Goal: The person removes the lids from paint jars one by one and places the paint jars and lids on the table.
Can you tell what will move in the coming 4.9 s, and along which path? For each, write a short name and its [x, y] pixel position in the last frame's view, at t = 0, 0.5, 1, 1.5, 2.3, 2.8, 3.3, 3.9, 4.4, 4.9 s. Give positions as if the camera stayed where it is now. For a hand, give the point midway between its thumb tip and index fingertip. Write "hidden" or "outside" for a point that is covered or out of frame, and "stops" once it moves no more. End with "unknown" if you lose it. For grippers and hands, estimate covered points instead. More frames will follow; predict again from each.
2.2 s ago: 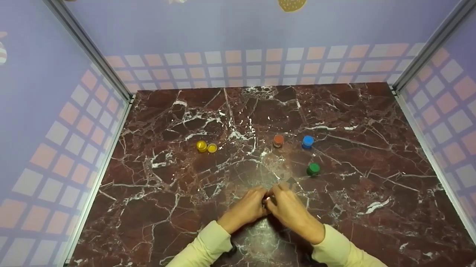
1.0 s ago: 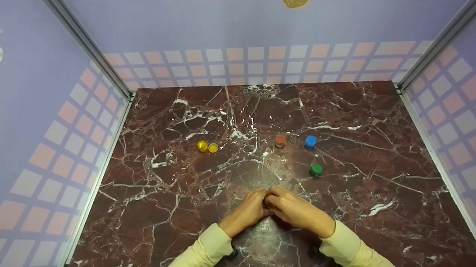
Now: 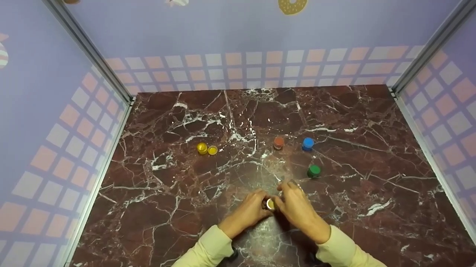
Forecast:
right hand: [274, 190] [267, 199] [265, 200] [264, 203] [265, 205] [275, 190] [269, 199] [268, 201] [267, 205] [273, 191]

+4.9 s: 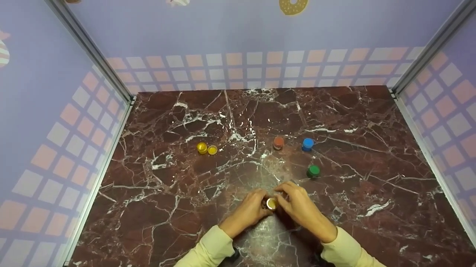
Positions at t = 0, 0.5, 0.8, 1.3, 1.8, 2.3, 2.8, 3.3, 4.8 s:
right hand: [272, 191] [268, 199] [267, 200] [265, 204] [267, 206] [269, 192] [268, 199] [266, 203] [267, 199]

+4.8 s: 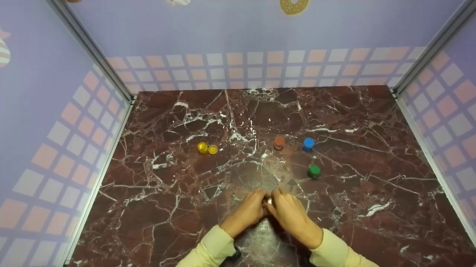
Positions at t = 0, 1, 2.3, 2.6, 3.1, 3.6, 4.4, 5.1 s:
yellow paint jar: [266, 204] hidden [267, 205] [267, 205] hidden hidden [272, 204] [258, 189]
yellow paint jar lid: [270, 201] hidden [271, 201] [270, 201] hidden hidden [281, 200] [279, 199]
left hand: [267, 201] [269, 202] [267, 202] [266, 201] [266, 202] [269, 202] [268, 202] [256, 188]
right hand: [267, 199] [267, 204] [270, 197] [269, 199] [265, 201] [269, 203] [277, 196] [275, 195]

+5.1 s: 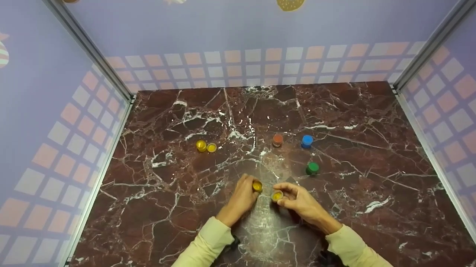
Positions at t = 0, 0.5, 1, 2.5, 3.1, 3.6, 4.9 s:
yellow paint jar: [257, 187] [244, 168] [236, 153] [234, 146] stops
yellow paint jar lid: [277, 196] [275, 201] [271, 198] [250, 147] [245, 147] stops
left hand: [254, 185] [243, 167] [236, 152] [229, 145] stops
right hand: [273, 193] [268, 198] [266, 197] [247, 145] [242, 146] [240, 147] [243, 139]

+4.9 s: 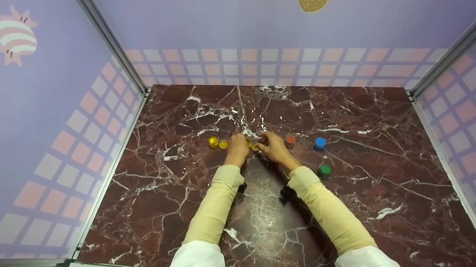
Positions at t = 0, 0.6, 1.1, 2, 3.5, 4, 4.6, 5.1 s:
red-brown paint jar: [290, 140] [290, 140] [289, 140] [291, 150] [276, 185] [273, 188] stops
left hand: [241, 141] [241, 141] [242, 142] [242, 153] [273, 183] [271, 187] stops
right hand: [255, 138] [279, 127] [283, 134] [285, 152] [276, 181] [271, 183] stops

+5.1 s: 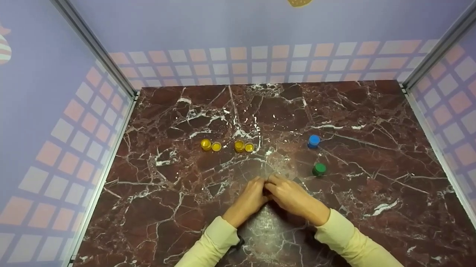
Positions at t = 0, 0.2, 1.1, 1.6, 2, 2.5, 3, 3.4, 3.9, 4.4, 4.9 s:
right hand: [265, 188] [266, 190] [272, 177] [266, 185] [265, 187] [265, 191] [269, 184] [277, 172] [266, 183] [267, 187] [266, 192]

